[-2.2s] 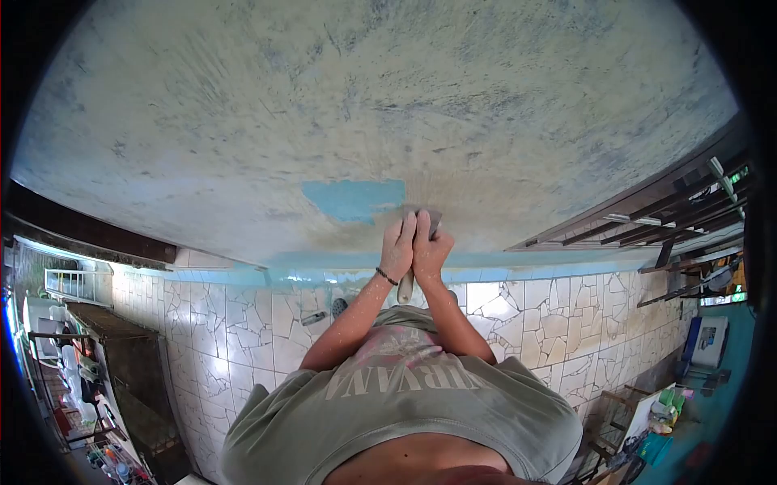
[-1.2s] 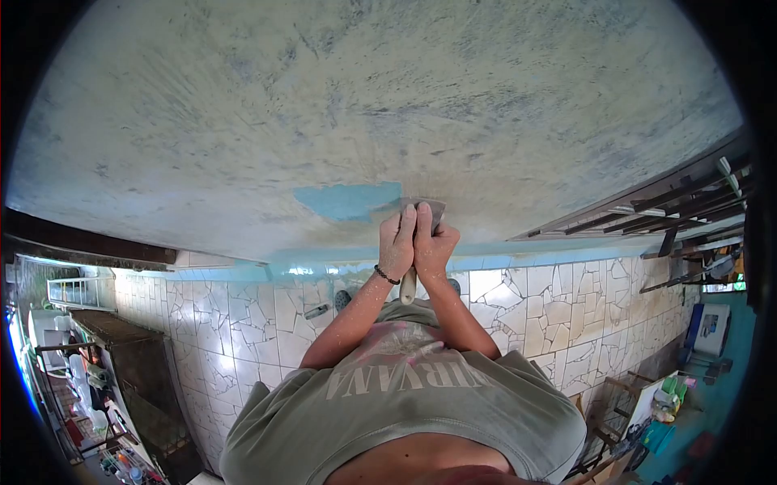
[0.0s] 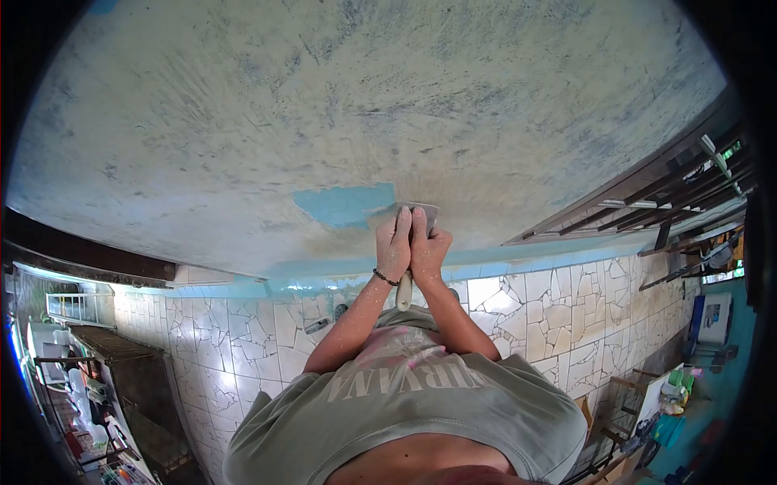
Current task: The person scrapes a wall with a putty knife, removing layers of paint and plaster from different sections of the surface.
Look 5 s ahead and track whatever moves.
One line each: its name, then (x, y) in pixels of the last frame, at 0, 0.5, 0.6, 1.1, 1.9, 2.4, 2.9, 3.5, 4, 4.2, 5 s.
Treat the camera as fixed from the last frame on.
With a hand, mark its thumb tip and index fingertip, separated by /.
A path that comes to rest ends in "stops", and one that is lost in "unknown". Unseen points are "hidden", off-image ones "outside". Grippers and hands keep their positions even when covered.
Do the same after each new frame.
right hand: (418, 211)/(412, 232) (417, 202)/(411, 230) (418, 204)/(412, 231) (417, 207)/(411, 232) (415, 212)/(411, 232) (415, 195)/(409, 221) (415, 212)/(408, 237) (413, 207)/(409, 233) (413, 205)/(408, 230) (412, 206)/(406, 230) (413, 199)/(405, 225)

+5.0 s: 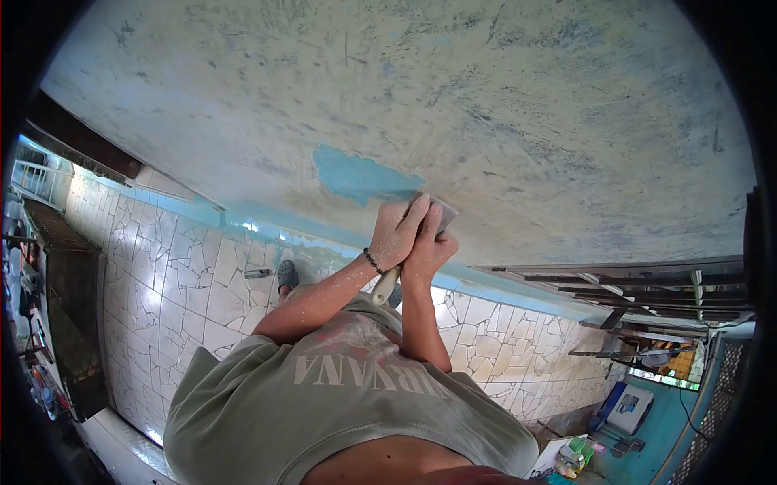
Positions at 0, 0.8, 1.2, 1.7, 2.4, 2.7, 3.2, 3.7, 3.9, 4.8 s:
left hand: (426, 198)/(421, 219) (429, 191)/(423, 218) (427, 192)/(422, 217) (424, 191)/(418, 217) (421, 198)/(416, 219) (421, 199)/(420, 220) (413, 214)/(419, 226) (411, 214)/(417, 225) (413, 211)/(417, 223) (412, 212)/(410, 230)
right hand: (437, 205)/(416, 225) (441, 203)/(418, 222) (437, 204)/(416, 227) (436, 202)/(413, 224) (434, 203)/(414, 226) (434, 205)/(415, 227) (425, 216)/(408, 235) stops

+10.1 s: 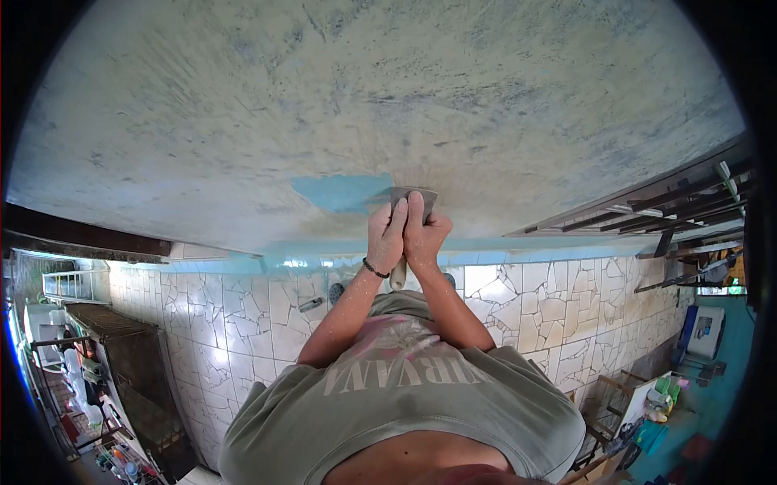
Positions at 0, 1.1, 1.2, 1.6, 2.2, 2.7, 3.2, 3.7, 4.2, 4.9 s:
left hand: (402, 206)/(409, 220) (403, 214)/(412, 225) (402, 204)/(411, 215) (399, 209)/(411, 218) (401, 203)/(408, 219) (402, 201)/(413, 216) (405, 200)/(409, 220) (400, 196)/(407, 215) (402, 195)/(405, 218) (397, 187)/(405, 210)

